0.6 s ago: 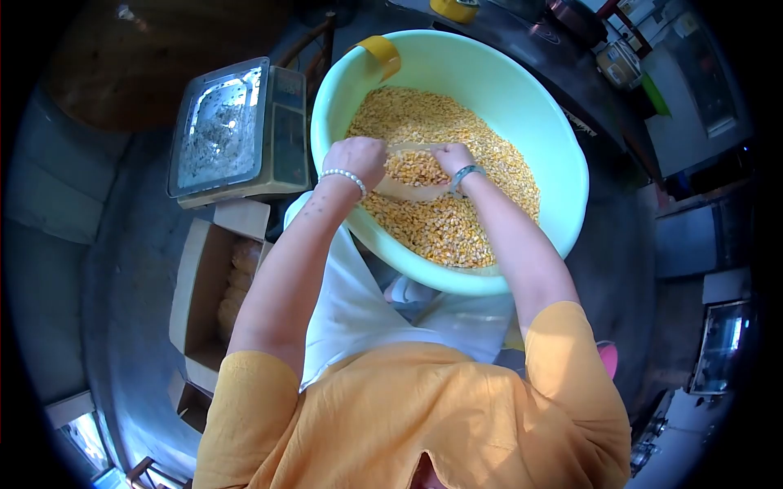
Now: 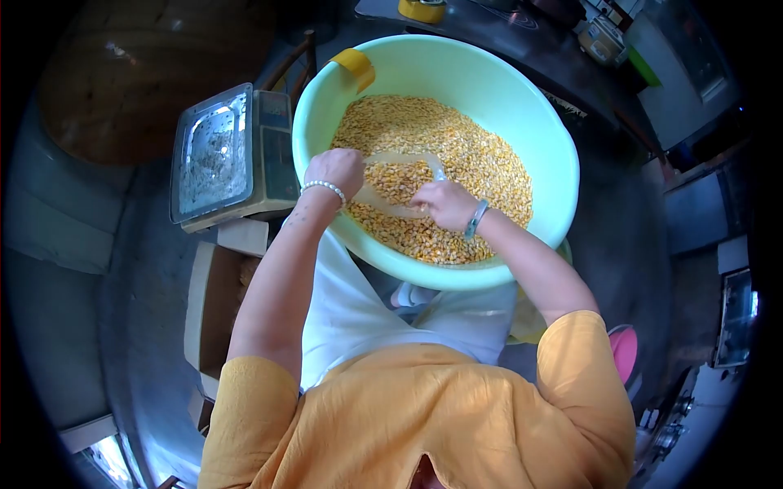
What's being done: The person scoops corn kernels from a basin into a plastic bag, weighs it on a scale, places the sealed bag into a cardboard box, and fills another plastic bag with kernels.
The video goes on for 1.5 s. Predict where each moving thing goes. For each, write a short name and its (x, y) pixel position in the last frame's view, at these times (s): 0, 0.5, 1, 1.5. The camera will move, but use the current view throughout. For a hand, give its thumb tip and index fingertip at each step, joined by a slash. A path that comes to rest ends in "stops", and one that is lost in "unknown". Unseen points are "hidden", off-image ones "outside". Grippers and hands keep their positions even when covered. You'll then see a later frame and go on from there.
right hand: (432, 202)/(417, 204) (445, 188)/(454, 188) (445, 192)/(452, 197) (443, 158)/(451, 170)

